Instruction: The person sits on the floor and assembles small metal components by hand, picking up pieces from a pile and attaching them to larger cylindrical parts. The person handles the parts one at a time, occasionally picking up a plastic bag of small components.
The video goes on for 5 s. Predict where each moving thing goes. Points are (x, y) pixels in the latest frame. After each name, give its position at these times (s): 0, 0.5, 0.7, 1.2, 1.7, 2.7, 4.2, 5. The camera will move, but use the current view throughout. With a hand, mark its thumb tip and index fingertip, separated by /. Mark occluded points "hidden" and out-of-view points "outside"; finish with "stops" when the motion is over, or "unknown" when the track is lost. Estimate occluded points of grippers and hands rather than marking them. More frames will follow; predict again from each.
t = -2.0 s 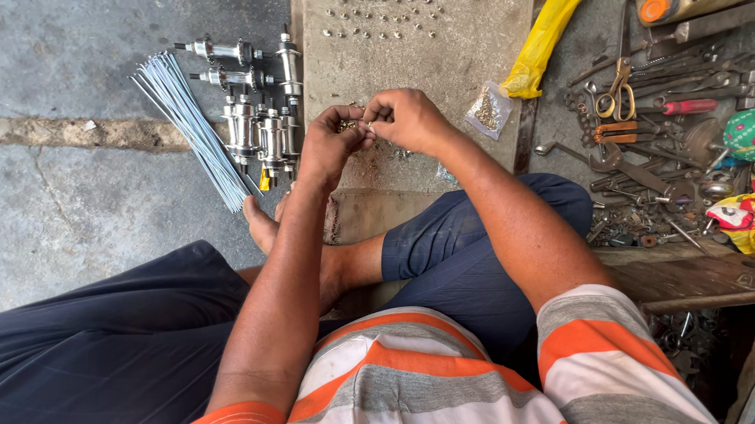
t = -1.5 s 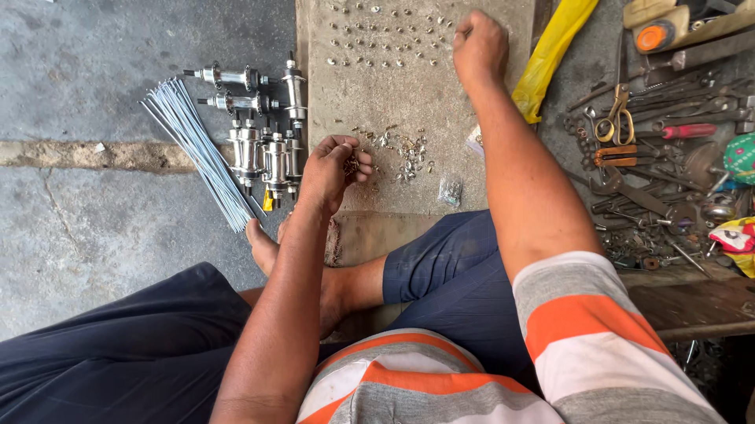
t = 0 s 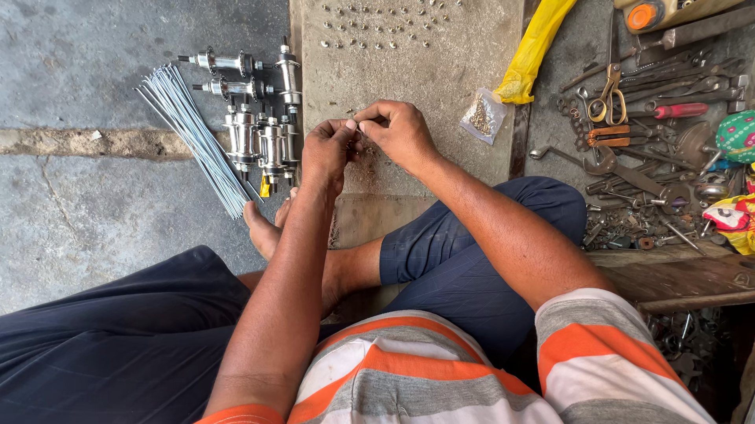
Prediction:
small spoke nipple with washer: (356, 124) (407, 73) hidden hidden hidden hidden hidden hidden
small spoke nipple with washer: hidden hidden hidden hidden hidden (364, 133) (353, 121) (376, 95)
right hand: (363, 126)/(361, 121) (414, 76)/(412, 71) (467, 23)/(467, 20) (399, 88)/(399, 83) (383, 117)/(383, 115) (368, 134)/(370, 130) (361, 117)/(362, 116) (377, 92)/(377, 90)

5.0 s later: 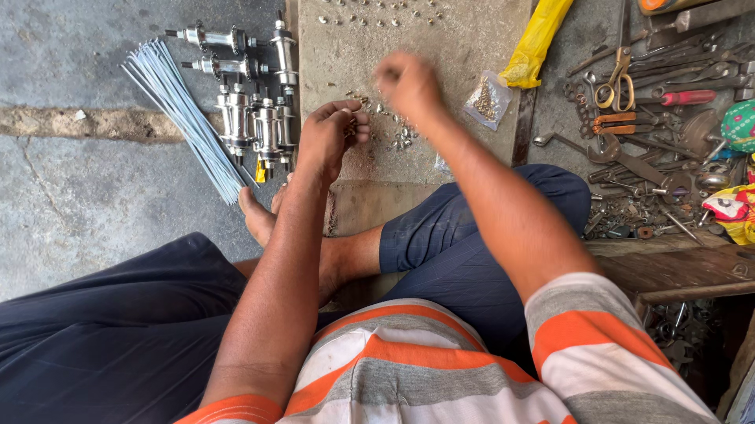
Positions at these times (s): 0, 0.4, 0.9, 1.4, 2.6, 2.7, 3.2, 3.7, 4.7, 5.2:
handful of brass spoke nipples: (349, 128) (345, 128) (345, 129) (346, 131) (346, 132) (343, 132) (349, 134) (357, 144) (356, 124) (348, 129)
small spoke nipple with washer: (380, 79) (417, 29) hidden hidden hidden hidden hidden hidden hidden hidden
small spoke nipple with washer: hidden hidden (371, 98) (353, 105) hidden hidden hidden hidden hidden hidden
small spoke nipple with washer: hidden hidden hidden hidden hidden hidden hidden (377, 118) (375, 124) (428, 52)
left hand: (345, 110)/(359, 108) (347, 100)/(348, 108) (342, 103)/(345, 109) (346, 102)/(348, 110) (343, 111)/(346, 108) (341, 110)/(345, 107) (344, 116)/(349, 113) (371, 125)/(368, 130) (375, 126)/(369, 117) (345, 118)/(352, 107)
right hand: (381, 77)/(381, 75) (418, 34)/(422, 21) (377, 108)/(383, 101) (362, 102)/(358, 94) (409, 58)/(408, 46) (384, 101)/(387, 98) (378, 118)/(376, 111) (386, 121)/(381, 115) (379, 124)/(378, 120) (431, 54)/(431, 49)

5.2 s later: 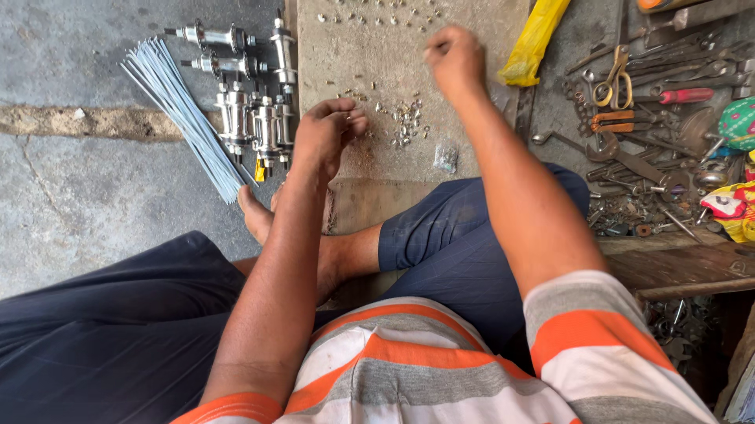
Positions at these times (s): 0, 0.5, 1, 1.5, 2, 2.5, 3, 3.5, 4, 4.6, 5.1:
small spoke nipple with washer: hidden hidden hidden (373, 104) (357, 110) (404, 63) hidden hidden hidden hidden hidden
left hand: (345, 117)/(351, 107) (339, 101)/(344, 101) (352, 106)/(354, 108) (355, 110)/(357, 103) (352, 107)/(358, 108) (348, 107)/(364, 106) (340, 99)/(345, 101) (339, 101)/(336, 101) (352, 105)/(355, 114) stops
right hand: (430, 52)/(431, 47) (408, 75)/(411, 74) (385, 111)/(389, 109) (377, 105)/(380, 97) (361, 111)/(363, 106) (406, 66)/(405, 65) unknown

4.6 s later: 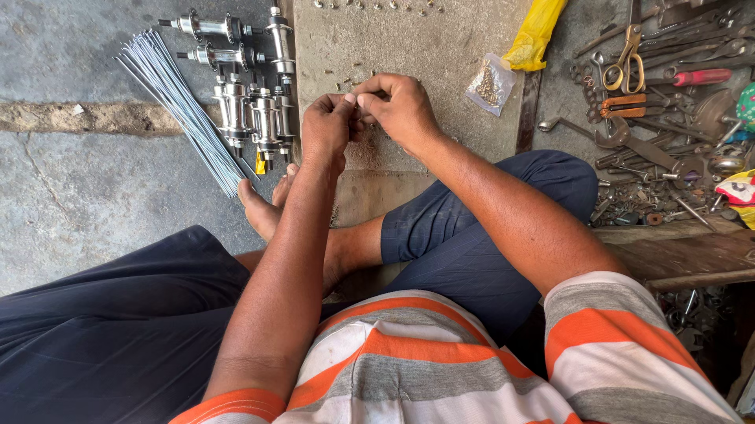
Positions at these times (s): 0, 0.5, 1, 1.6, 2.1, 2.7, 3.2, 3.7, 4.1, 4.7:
handful of brass spoke nipples: (353, 122) (346, 122) (345, 122) hidden hidden (334, 109) (344, 124) (326, 112) (329, 118) (340, 127)
left hand: (350, 95)/(353, 105) (346, 93)/(356, 102) (341, 96)/(347, 96) (310, 86)/(314, 84) (345, 103)/(343, 97) (351, 106)/(349, 98) (336, 99)/(348, 96) (323, 90)/(325, 84) (333, 90)/(333, 94) (343, 97)/(349, 101)
right hand: (362, 98)/(358, 96) (357, 100)/(360, 96) outside (363, 117)/(360, 111) (363, 100)/(361, 95) (360, 110)/(359, 105) (454, 7)/(456, 6) (379, 127)/(377, 117) (372, 134)/(374, 122) (355, 101)/(354, 96)

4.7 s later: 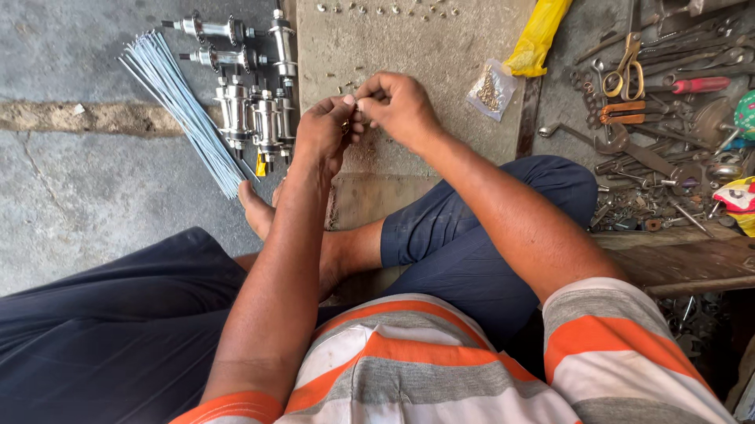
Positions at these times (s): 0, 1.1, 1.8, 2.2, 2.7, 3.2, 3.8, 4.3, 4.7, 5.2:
handful of brass spoke nipples: (346, 127) hidden hidden hidden (337, 112) (332, 107) (337, 119) (338, 120) (357, 131) (359, 128)
small spoke nipple with washer: hidden hidden hidden hidden hidden hidden hidden hidden (396, 96) (366, 103)
left hand: (349, 97)/(356, 102) (328, 86)/(326, 93) (335, 93)/(336, 92) (336, 94)/(338, 94) (351, 107)/(349, 100) (352, 108)/(349, 95) (334, 91)/(337, 93) (338, 97)/(338, 96) (364, 101)/(365, 110) (360, 100)/(364, 109)
right hand: (361, 101)/(361, 97) (419, 59)/(421, 49) (369, 138)/(370, 123) (369, 140)/(368, 121) (363, 108)/(363, 101) (361, 109)/(363, 103) (469, 21)/(475, 10) (423, 100)/(420, 94) (401, 97)/(402, 94) (371, 103)/(369, 102)

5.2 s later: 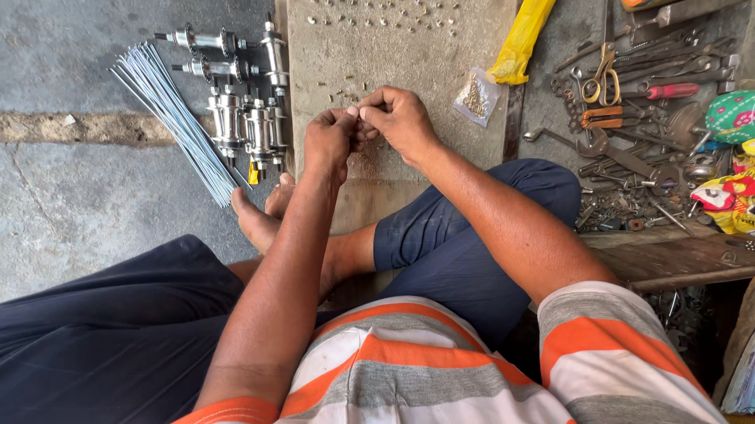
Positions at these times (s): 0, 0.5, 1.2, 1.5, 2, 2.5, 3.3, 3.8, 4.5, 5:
handful of brass spoke nipples: (352, 135) (351, 134) (345, 132) (350, 134) (348, 128) (339, 121) (349, 134) (348, 137) (346, 124) (353, 129)
small spoke nipple with washer: (357, 111) (391, 83) hidden hidden hidden hidden hidden hidden hidden hidden
small spoke nipple with washer: hidden hidden hidden hidden (363, 119) (364, 120) (435, 34) hidden hidden hidden
small spoke nipple with washer: hidden hidden hidden hidden hidden hidden hidden hidden (365, 121) (388, 87)
left hand: (352, 108)/(356, 117) (349, 117)/(360, 114) (339, 117)/(351, 109) (351, 112)/(353, 114) (363, 120)/(363, 117) (360, 119)/(356, 114) (351, 114)/(361, 112) (359, 110)/(358, 120) (363, 117)/(361, 111) (349, 116)/(361, 109)
right hand: (363, 111)/(361, 110) (398, 84)/(397, 80) (418, 105)/(412, 101) (415, 107)/(418, 103) (371, 117)/(370, 111) (371, 120)/(368, 114) (438, 41)/(442, 36) (419, 114)/(417, 105) (371, 116)/(371, 113) (395, 90)/(395, 85)

